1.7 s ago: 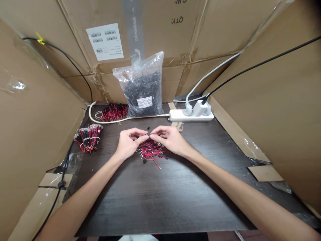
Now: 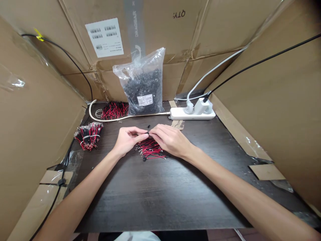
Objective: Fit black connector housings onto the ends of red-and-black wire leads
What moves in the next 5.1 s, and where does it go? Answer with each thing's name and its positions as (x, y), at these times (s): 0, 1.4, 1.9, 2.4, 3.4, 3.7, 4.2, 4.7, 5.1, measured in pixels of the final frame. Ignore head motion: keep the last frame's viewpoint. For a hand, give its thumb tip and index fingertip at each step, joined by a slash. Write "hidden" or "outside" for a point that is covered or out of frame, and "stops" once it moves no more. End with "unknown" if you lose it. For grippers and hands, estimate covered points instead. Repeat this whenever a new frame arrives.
small black connector housing: (148, 133) (131, 125) (133, 125) (135, 124) (140, 130) (141, 128) (139, 125) stops
black wire lead: hidden (141, 125) (143, 125) (144, 125) (144, 135) (144, 135) (138, 132) hidden hidden
red wire lead: hidden hidden hidden hidden (156, 126) (145, 125) (149, 130) stops
left hand: (150, 137)/(147, 133) (132, 127)/(131, 125) (134, 127)/(133, 125) (136, 126)/(134, 123) (141, 134)/(140, 128) (141, 131)/(141, 126) (141, 129)/(140, 123) stops
right hand: (152, 135)/(150, 136) (163, 154)/(166, 150) (168, 148)/(170, 151) (168, 148)/(169, 150) (159, 137)/(158, 137) (149, 132)/(145, 129) (150, 137)/(146, 133) (149, 136)/(147, 131) (148, 135)/(146, 133)

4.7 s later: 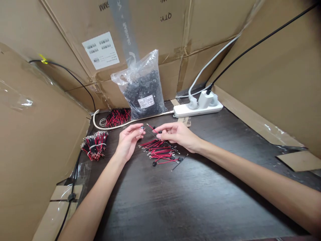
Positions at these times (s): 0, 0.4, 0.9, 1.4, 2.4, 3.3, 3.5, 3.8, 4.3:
small black connector housing: (143, 127) (143, 127) (144, 127) (144, 127) (153, 135) (150, 133) (146, 131) (137, 129) (136, 130)
red wire lead: (153, 130) (152, 132) (153, 132) (153, 132) (156, 136) (155, 133) (153, 131) (147, 129) (144, 138)
left hand: (145, 131)/(143, 125) (145, 130)/(143, 125) (146, 131)/(144, 125) (146, 131)/(144, 126) (155, 139)/(152, 135) (153, 137)/(150, 133) (147, 134)/(144, 130) (136, 131)/(135, 126) (135, 132)/(135, 129)
right hand: (155, 137)/(153, 133) (155, 137)/(152, 135) (155, 137)/(154, 136) (156, 137)/(154, 135) (156, 136)/(155, 138) (155, 134)/(156, 138) (156, 131)/(156, 136) (156, 138)/(155, 140) (157, 144)/(155, 146)

